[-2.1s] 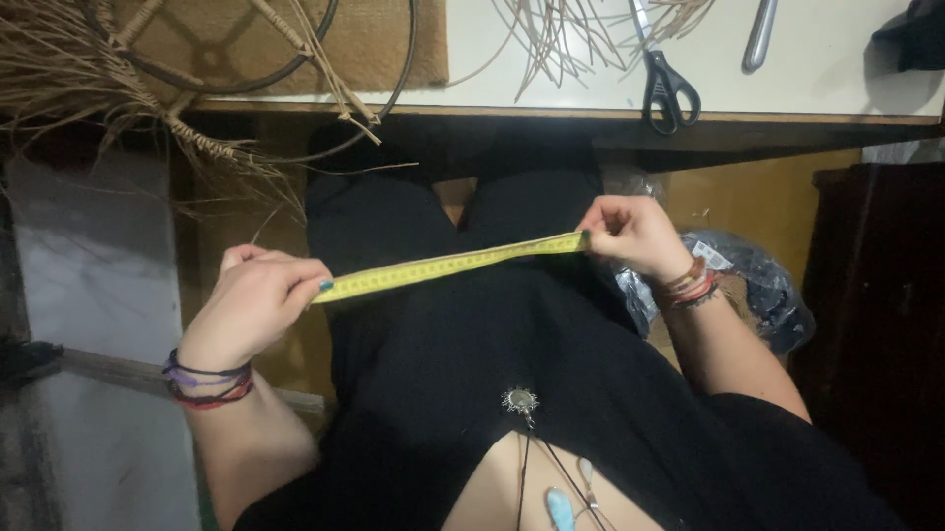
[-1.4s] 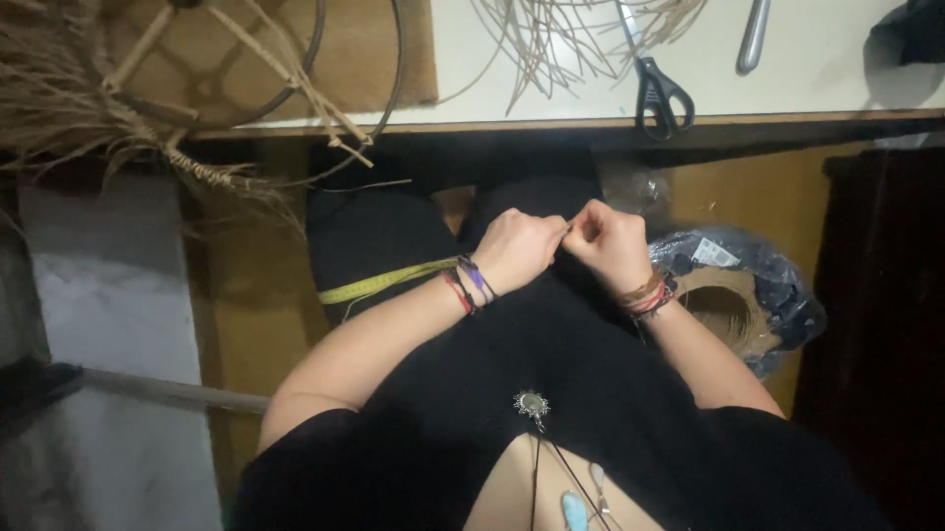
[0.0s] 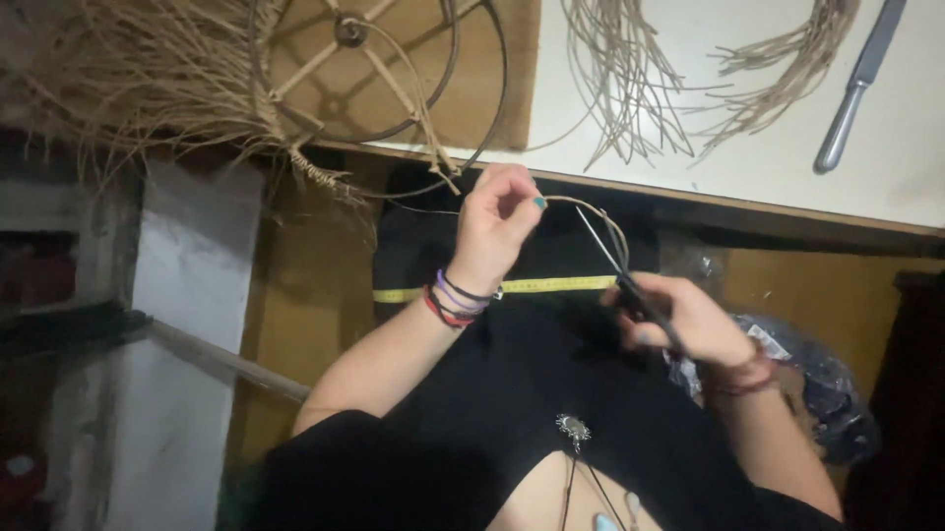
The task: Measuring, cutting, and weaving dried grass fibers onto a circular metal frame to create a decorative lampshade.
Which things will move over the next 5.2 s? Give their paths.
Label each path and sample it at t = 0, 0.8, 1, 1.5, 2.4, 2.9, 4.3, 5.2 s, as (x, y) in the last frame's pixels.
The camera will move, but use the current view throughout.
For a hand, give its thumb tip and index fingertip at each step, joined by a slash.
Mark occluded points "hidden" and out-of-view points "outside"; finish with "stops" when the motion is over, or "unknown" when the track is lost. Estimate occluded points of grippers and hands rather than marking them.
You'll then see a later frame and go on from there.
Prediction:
black-handled scissors: (626, 283) (534, 266) (544, 248) (542, 111) (542, 120) stops
bunch of cut fiber strands: (534, 199) (495, 266) (485, 248) (468, 237) (525, 268) (467, 225) (470, 286) (478, 263)
long tan fiber cord: (620, 240) (573, 252) (568, 250) (555, 246) (536, 260) (532, 321) hidden (625, 294)
left hand: (538, 200)/(536, 203) (502, 259)/(505, 279) (496, 249)/(497, 265) (479, 243)/(479, 260) (530, 218)/(532, 210) (367, 186)/(373, 185) (538, 295)/(538, 236) (407, 263)/(414, 251)
right hand: (620, 347)/(610, 309) (523, 311)/(526, 295) (525, 291)/(531, 277) (554, 140)/(550, 129) (536, 225)/(521, 237) (586, 258)/(577, 260) (535, 276)/(544, 275) (552, 257)/(555, 255)

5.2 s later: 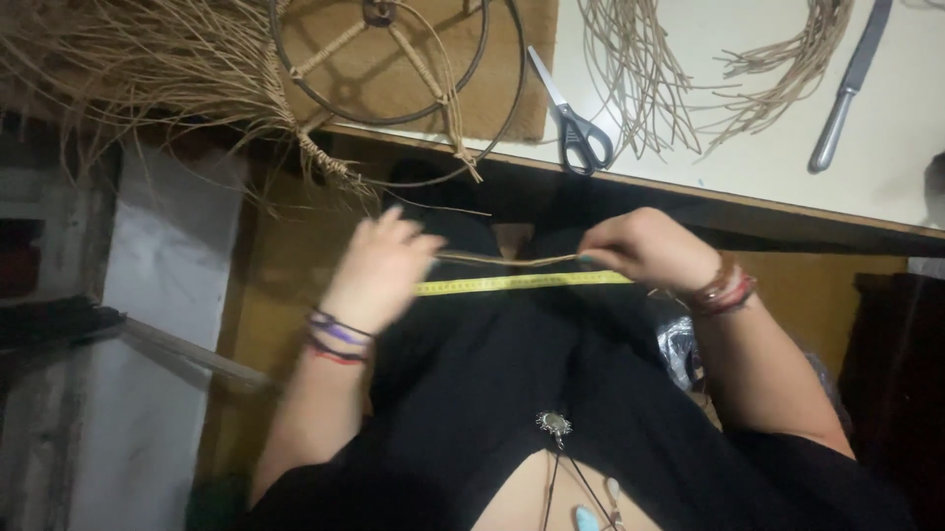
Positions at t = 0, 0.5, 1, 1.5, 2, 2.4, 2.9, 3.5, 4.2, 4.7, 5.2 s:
black-handled scissors: (571, 121) (566, 118) (604, 143) (605, 266) (594, 283) (599, 137) (570, 122) stops
bunch of cut fiber strands: (502, 261) (482, 243) (458, 241) (490, 262) (517, 288) (490, 258) (501, 239) (546, 212) (527, 241) (513, 311) (527, 265)
long tan fiber cord: (650, 292) (622, 248) (595, 237) (639, 242) (628, 260) (616, 267) (556, 212) (655, 278) (705, 286) (739, 291) hidden
left hand: (429, 260)/(436, 249) (517, 239)/(520, 252) (484, 225)/(487, 238) (532, 247)/(534, 252) (553, 293)/(561, 317) (514, 264)/(522, 282) (499, 245)/(514, 264) (547, 208)/(571, 204) (439, 174)/(452, 174) (406, 231)/(370, 182) (505, 271)/(501, 277)
right hand: (578, 256)/(579, 255) (586, 162)/(595, 162) (596, 182)/(609, 131) (604, 314)/(574, 279) (604, 328)/(583, 311) (602, 182)/(613, 124) (574, 221)/(562, 248) (549, 239)/(536, 246) (577, 252)/(566, 252) (598, 279)/(593, 287) (592, 263)/(595, 274)

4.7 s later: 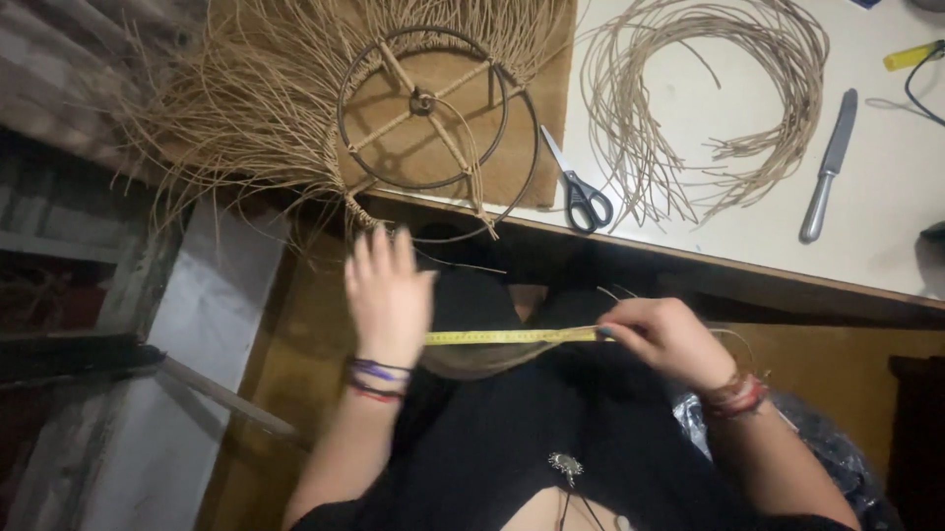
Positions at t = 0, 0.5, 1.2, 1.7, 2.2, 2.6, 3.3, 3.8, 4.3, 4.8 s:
black-handled scissors: (576, 189) (576, 189) (576, 189) (573, 182) (604, 201) (598, 308) (605, 289) (582, 188) stops
bunch of cut fiber strands: (524, 354) (537, 309) (532, 300) (512, 278) (497, 270) (518, 286) (537, 299) (525, 282) (550, 278) (560, 270)
long tan fiber cord: (735, 339) hidden hidden (604, 266) (608, 290) (614, 290) (663, 364) (609, 310) hidden hidden
left hand: (430, 277)/(402, 233) (516, 313)/(513, 319) (519, 298)/(521, 256) (539, 273)/(546, 280) (512, 264)/(522, 274) (540, 284)/(549, 285) (556, 305)/(561, 321) (539, 291)/(549, 307) (555, 255)/(573, 254) (567, 257)/(578, 253)
right hand: (604, 326)/(600, 334) (597, 310)/(600, 321) (583, 300)/(594, 302) (596, 220)/(597, 203) (604, 249)/(611, 203) (599, 349)/(580, 336) (597, 334)/(598, 327) (588, 217)/(584, 209) (563, 287)/(554, 282) (559, 276)/(543, 269)

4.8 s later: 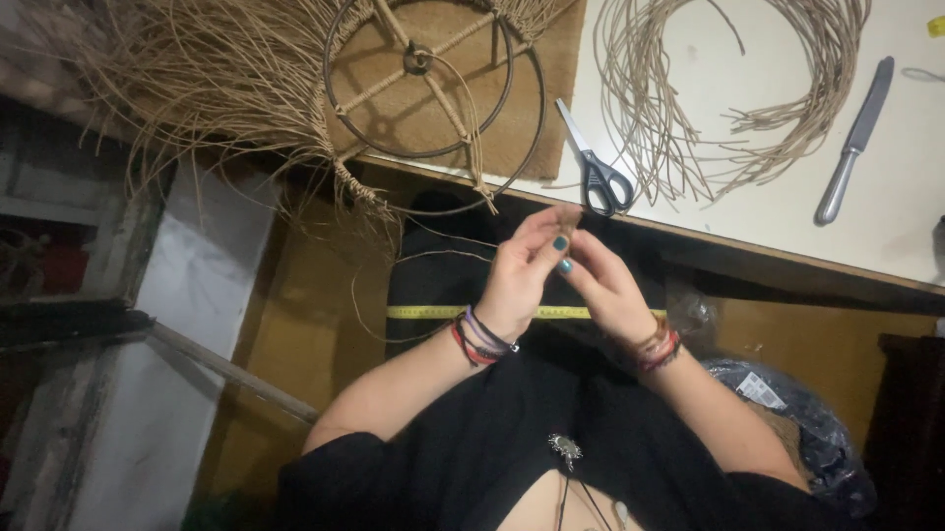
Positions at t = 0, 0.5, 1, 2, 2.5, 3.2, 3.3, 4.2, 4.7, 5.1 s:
black-handled scissors: (594, 165) (594, 165) (594, 165) (594, 165) (594, 165) (638, 242) (623, 289) (586, 297) (594, 143) (589, 147)
bunch of cut fiber strands: (561, 248) (503, 251) (549, 296) (488, 275) (537, 261) (497, 244) (501, 243) (546, 311) (513, 275) (507, 250)
long tan fiber cord: hidden hidden hidden hidden hidden (608, 267) (584, 238) (649, 287) (616, 275) (568, 230)
left hand: (569, 234)/(580, 230) (370, 188)/(374, 182) (560, 304)/(551, 235) (436, 269)/(442, 241) (552, 264)/(556, 263) (505, 244)/(513, 239) (507, 243)/(516, 237) (552, 317)/(561, 335) (520, 284)/(528, 296) (519, 233)/(535, 240)
right hand: (559, 254)/(543, 246) (625, 288)/(621, 303) (573, 296)/(572, 296) (605, 278)/(591, 275) (610, 220)/(615, 233) (637, 275)/(623, 249) (656, 337)/(617, 330) (595, 336)/(581, 329) (604, 173)/(622, 143) (583, 247)/(564, 267)

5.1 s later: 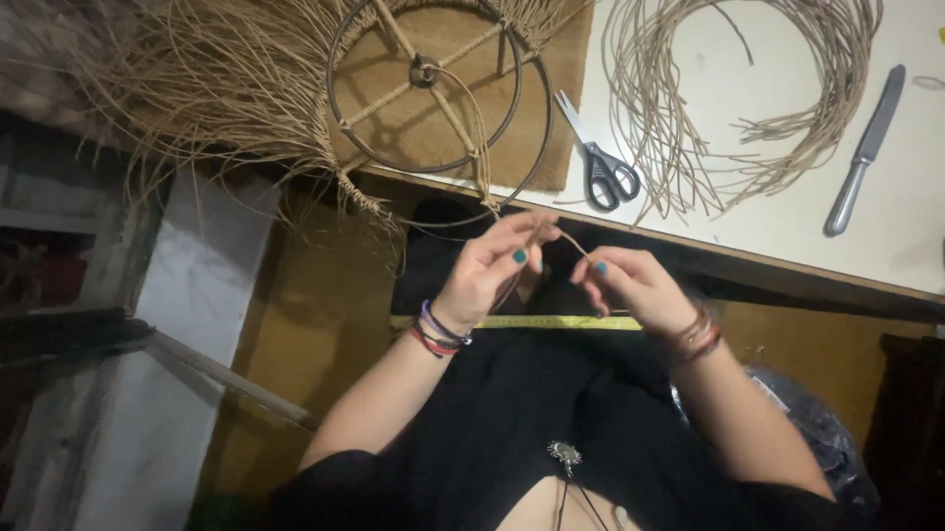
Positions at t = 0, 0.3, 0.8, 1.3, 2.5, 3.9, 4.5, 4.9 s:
black-handled scissors: (596, 158) (596, 158) (596, 158) (596, 158) (596, 158) (596, 150) (593, 296) (587, 297)
bunch of cut fiber strands: (517, 268) (548, 269) (569, 265) (539, 260) (526, 284) (519, 255) (528, 263) (538, 290)
long tan fiber cord: (579, 248) (681, 324) (674, 327) hidden hidden (632, 280) (619, 267) (613, 268)
left hand: (529, 252)/(545, 259) (556, 248)/(576, 246) (573, 258)/(591, 257) (502, 210)/(514, 209) (497, 287)/(494, 290) (533, 254)/(540, 266) (538, 258)/(553, 252) (559, 281)/(572, 297)
right hand: (593, 264)/(573, 283) (570, 278)/(559, 274) (578, 280)/(565, 305) (566, 280)/(557, 303) (640, 288)/(628, 288) (605, 185)/(626, 167) (584, 325)/(574, 318) (588, 316)/(572, 317)

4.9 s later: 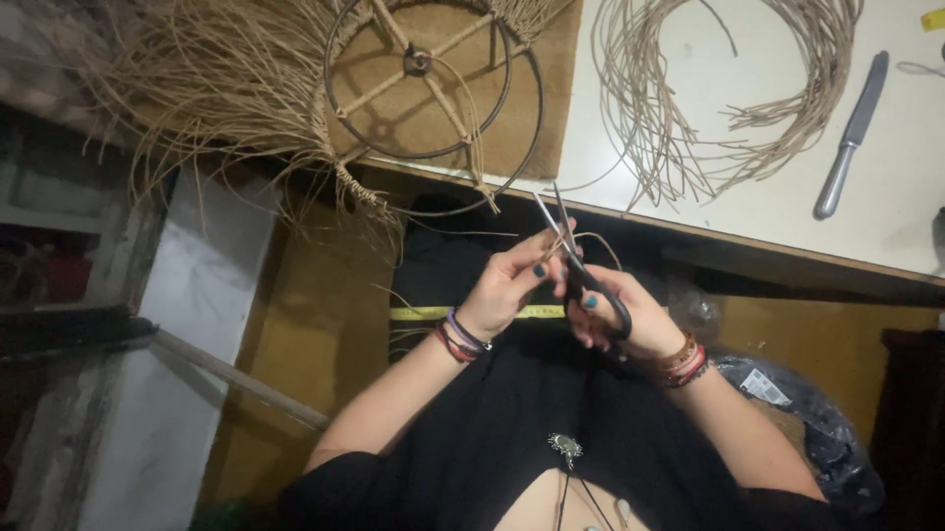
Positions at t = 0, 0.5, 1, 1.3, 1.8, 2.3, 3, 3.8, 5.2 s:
black-handled scissors: (579, 271) (570, 259) (594, 151) stops
bunch of cut fiber strands: (532, 268) (534, 270) (519, 264) (522, 254) (586, 280) (685, 202) (792, 23) hidden hidden
long tan fiber cord: (605, 245) (602, 244) (614, 276) (618, 294) (637, 251) outside (745, 192) (644, 247) (586, 272)
left hand: (552, 259)/(565, 274) (547, 249)/(558, 271) (526, 240)/(536, 260) (534, 234)/(546, 253) (602, 282)/(607, 296) (508, 278)/(508, 290) (745, 13)/outside (487, 305)/(489, 276) (557, 312)/(553, 306)
right hand: (581, 292)/(567, 296) (565, 279)/(563, 290) (602, 191)/(616, 161) (574, 214)/(563, 207) (611, 272)/(603, 275) outside (762, 176)/(769, 144) (650, 251)/(638, 259) (604, 283)/(595, 269)

